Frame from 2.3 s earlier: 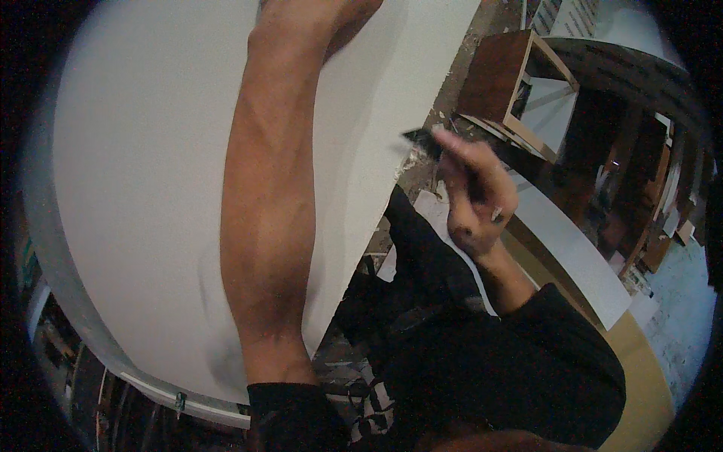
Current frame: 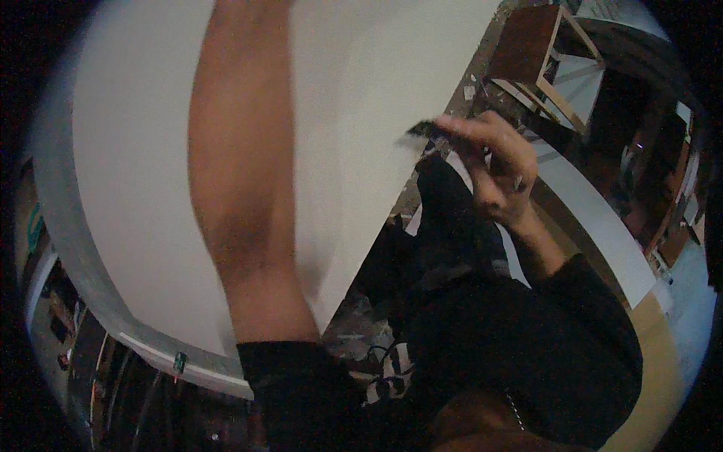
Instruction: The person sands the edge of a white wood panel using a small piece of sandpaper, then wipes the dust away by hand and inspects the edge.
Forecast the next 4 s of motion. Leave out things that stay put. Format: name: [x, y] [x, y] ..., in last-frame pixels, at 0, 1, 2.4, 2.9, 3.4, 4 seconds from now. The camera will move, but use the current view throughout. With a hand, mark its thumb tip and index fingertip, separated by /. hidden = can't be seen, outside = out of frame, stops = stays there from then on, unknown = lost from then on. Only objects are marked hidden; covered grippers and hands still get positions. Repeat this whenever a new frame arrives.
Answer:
small black piece of sandpaper: [424, 130] [422, 108] [374, 215] [357, 253] [369, 227] [366, 224]
right hand: [461, 155]/[437, 126] [463, 121]/[440, 104] [414, 220]/[387, 213] [396, 256]/[368, 252] [396, 241]/[378, 230] [395, 233]/[377, 229]

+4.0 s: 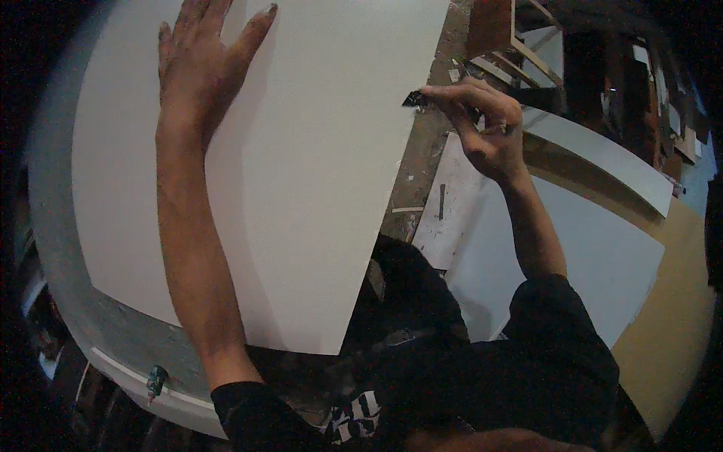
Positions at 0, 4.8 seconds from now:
small black piece of sandpaper: [415, 99] [356, 339]
right hand: [448, 109]/[429, 96] [382, 338]/[364, 339]

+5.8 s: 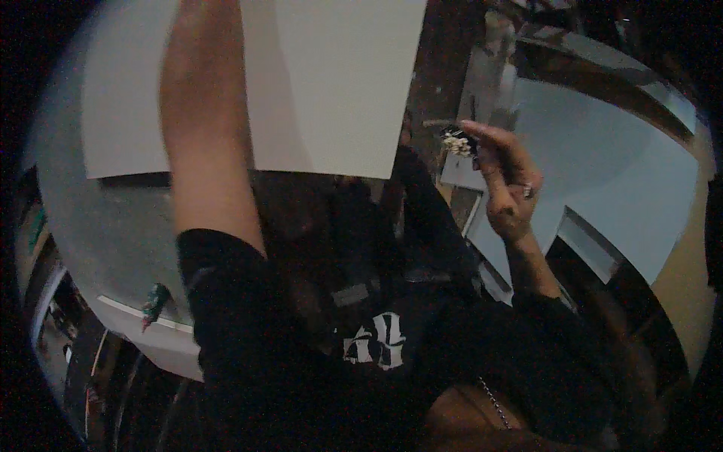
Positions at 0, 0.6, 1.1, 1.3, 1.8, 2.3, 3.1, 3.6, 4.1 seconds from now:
small black piece of sandpaper: [459, 140] [516, 70] [559, 57] [560, 50] [579, 36] [574, 33] [585, 21] [605, 28] [602, 40]
right hand: [476, 156]/[470, 124] [531, 98]/[542, 46] [576, 88]/[593, 36] [577, 85]/[586, 35] [592, 66]/[601, 22] [594, 63]/[595, 21] [595, 49]/[595, 16] [616, 64]/[611, 23] [606, 78]/[610, 32]

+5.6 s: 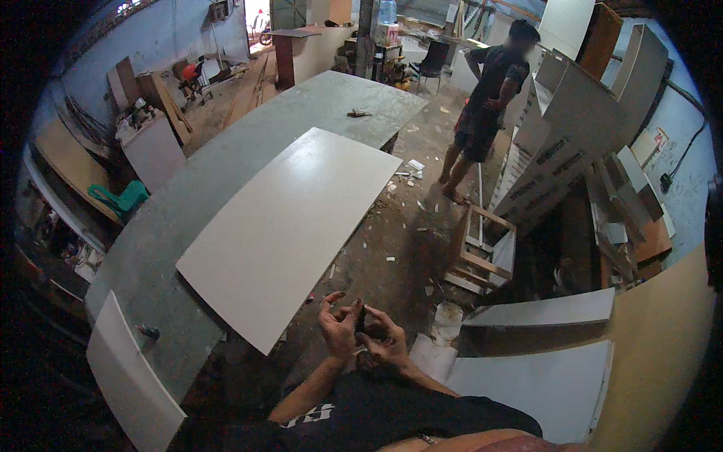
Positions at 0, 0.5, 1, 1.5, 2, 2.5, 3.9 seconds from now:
small black piece of sandpaper: [360, 319] [361, 321] [345, 316] [348, 291] [366, 255] [369, 288] [366, 330]
left hand: [357, 303]/[341, 292] [356, 312]/[346, 297] [310, 322]/[297, 306] [220, 306]/[210, 295] [266, 209]/[262, 206] [323, 258]/[324, 234] [350, 255]/[346, 234]
right hand: [360, 335]/[366, 306] [364, 337]/[367, 310] [357, 320]/[361, 297] [350, 302]/[349, 302] [366, 260]/[367, 254] [370, 290]/[370, 287] [370, 330]/[369, 328]

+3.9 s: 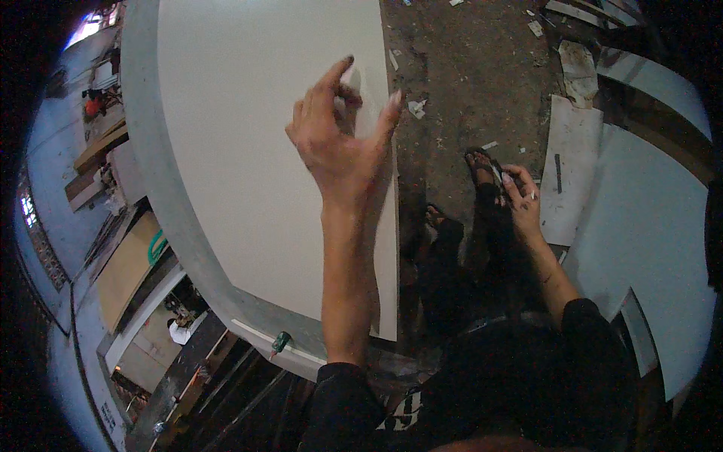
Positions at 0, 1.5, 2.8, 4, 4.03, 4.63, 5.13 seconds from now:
left hand: [397, 104]/[348, 68] [396, 152]/[341, 95] [392, 159]/[337, 114] [382, 136]/[325, 93] [379, 124]/[320, 81] [389, 157]/[334, 108] [380, 111]/[317, 67]

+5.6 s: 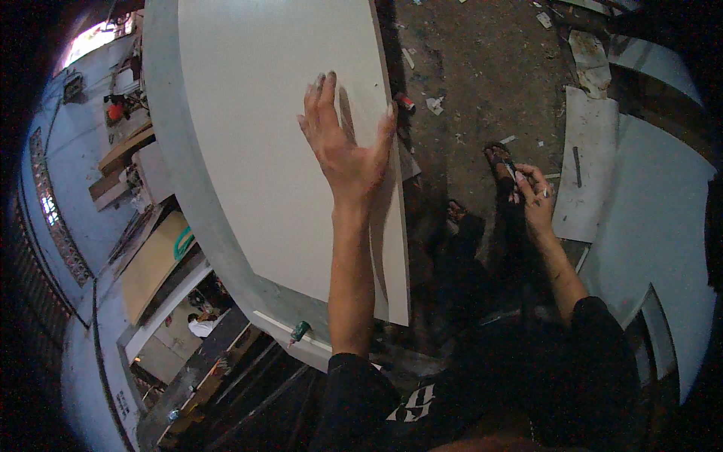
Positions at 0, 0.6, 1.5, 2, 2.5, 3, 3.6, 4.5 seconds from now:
small black piece of sandpaper: [512, 171] [513, 170] [520, 170] [517, 168] [540, 152] [557, 158] [510, 112] [398, 124]
left hand: [387, 113]/[331, 80] [386, 123]/[368, 101] [441, 141]/[413, 88] [489, 168]/[476, 113] [453, 70]/[401, 28] [391, 11]/outside [402, 262]/[393, 214] unknown
right hand: [518, 174]/[514, 169] [519, 172]/[516, 168] [526, 172]/[522, 167] [525, 172]/[522, 165] [544, 158]/[542, 150] [562, 156]/[559, 149] [521, 118]/[515, 103] [422, 136]/[404, 122]

